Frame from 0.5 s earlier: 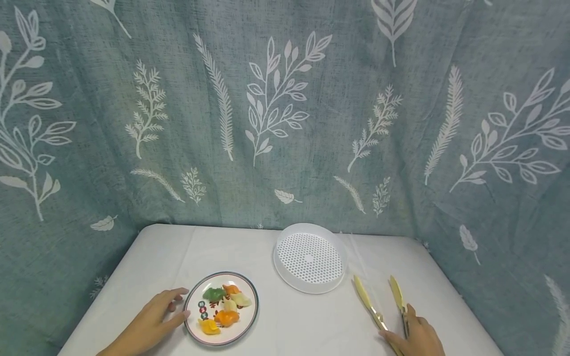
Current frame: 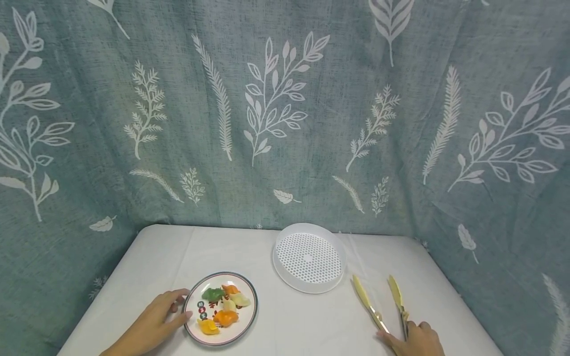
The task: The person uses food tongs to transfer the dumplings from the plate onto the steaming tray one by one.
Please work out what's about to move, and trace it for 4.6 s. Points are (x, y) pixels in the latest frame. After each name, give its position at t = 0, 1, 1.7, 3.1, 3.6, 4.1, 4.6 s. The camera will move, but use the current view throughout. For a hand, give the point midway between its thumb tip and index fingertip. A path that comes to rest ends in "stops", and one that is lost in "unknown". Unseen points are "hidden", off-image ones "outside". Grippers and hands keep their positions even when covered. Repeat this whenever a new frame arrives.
metal tongs with yellow tips: (389, 315) (392, 310) (394, 311) (379, 298) (365, 299) (345, 303) (322, 309)
right hand: (396, 334) (402, 321) (401, 319) (384, 305) (371, 311) (353, 314) (333, 319)

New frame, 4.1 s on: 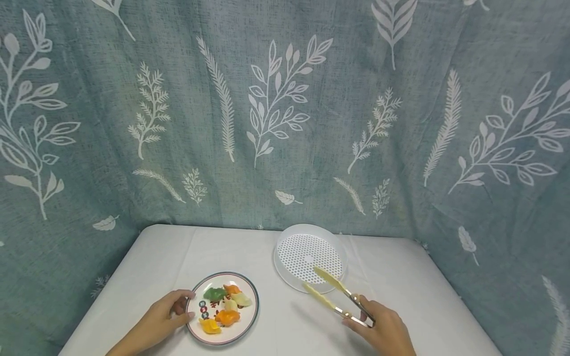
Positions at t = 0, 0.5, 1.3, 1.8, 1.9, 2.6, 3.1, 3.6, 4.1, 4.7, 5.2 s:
metal tongs with yellow tips: (346, 304) (324, 309) (291, 315) (282, 312) (281, 311) (276, 310) (281, 307) (285, 304) (289, 299) (300, 283) (317, 270)
pale cream dumpling: (240, 299) (240, 299) (240, 299) (240, 299) (240, 299) (239, 298) (244, 294) (247, 290) (251, 284) (265, 265) (284, 250)
right hand: (355, 314) (334, 319) (303, 314) (293, 314) (291, 312) (290, 312) (295, 306) (297, 305) (300, 300) (314, 285) (329, 272)

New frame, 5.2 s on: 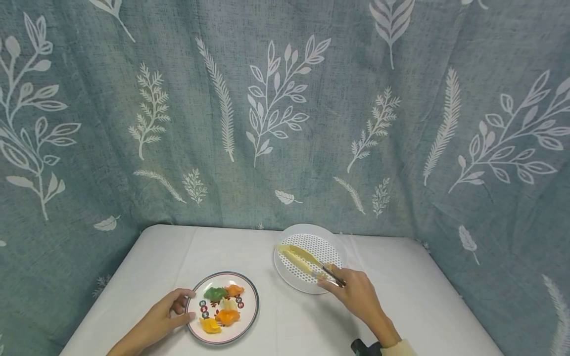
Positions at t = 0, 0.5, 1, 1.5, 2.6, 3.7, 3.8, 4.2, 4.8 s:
metal tongs with yellow tips: (317, 269) (330, 260) (341, 257) (341, 255) (340, 255) (315, 261) (312, 264) (299, 273) (284, 289)
pale cream dumpling: (284, 249) (300, 241) (313, 238) (316, 238) stops
right hand: (329, 271) (342, 262) (349, 258) (350, 256) (349, 257) (327, 264) (323, 266) (312, 275) (295, 294)

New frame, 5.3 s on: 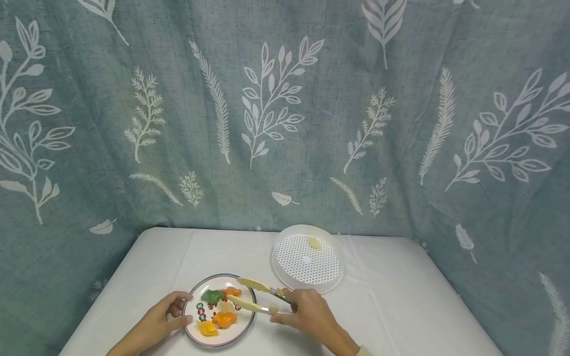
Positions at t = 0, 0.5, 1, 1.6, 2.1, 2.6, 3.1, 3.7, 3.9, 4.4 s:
metal tongs with yellow tips: (269, 301) (261, 303) (267, 300) (265, 300) (269, 296) (278, 290) (292, 280) (308, 269) (311, 267) (320, 262)
orange dumpling: (232, 292) (232, 292) (232, 292) (233, 290) (234, 284) (244, 274) (259, 262) (278, 248) (281, 247) (293, 240)
right hand: (285, 307) (278, 309) (282, 304) (278, 302) (282, 299) (292, 294) (305, 279) (320, 269) (323, 268) (332, 263)

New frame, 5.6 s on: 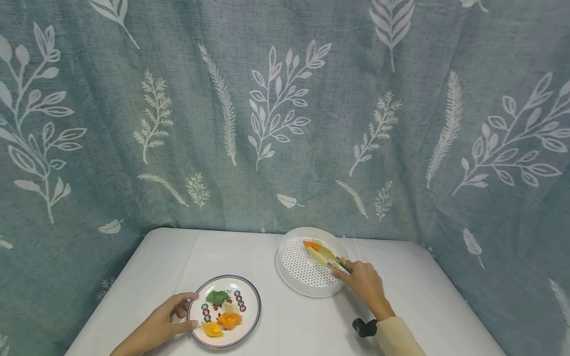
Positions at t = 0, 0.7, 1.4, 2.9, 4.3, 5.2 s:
metal tongs with yellow tips: (334, 263) (331, 262) (327, 263) (277, 317) (271, 333) (270, 329)
right hand: (345, 266) (342, 265) (337, 265) (290, 316) (284, 332) (282, 327)

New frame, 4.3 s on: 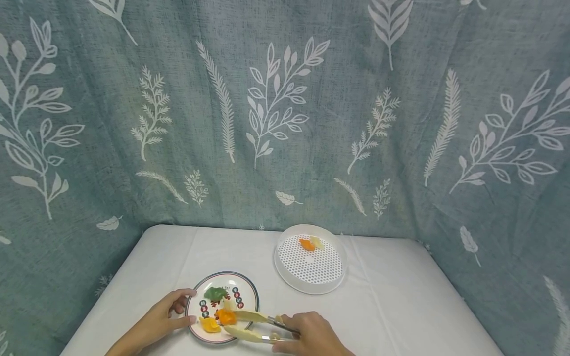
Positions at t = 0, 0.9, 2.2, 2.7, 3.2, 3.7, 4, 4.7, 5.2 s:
metal tongs with yellow tips: (269, 329) (268, 325) (285, 306) (306, 286) (318, 277) (325, 265) stops
orange dumpling: (226, 316) (221, 316) (238, 289) (265, 266) (281, 254) (293, 244) (295, 244) (297, 247) (300, 245)
right hand: (282, 328) (280, 323) (294, 307) (316, 288) (327, 276) (335, 266) stops

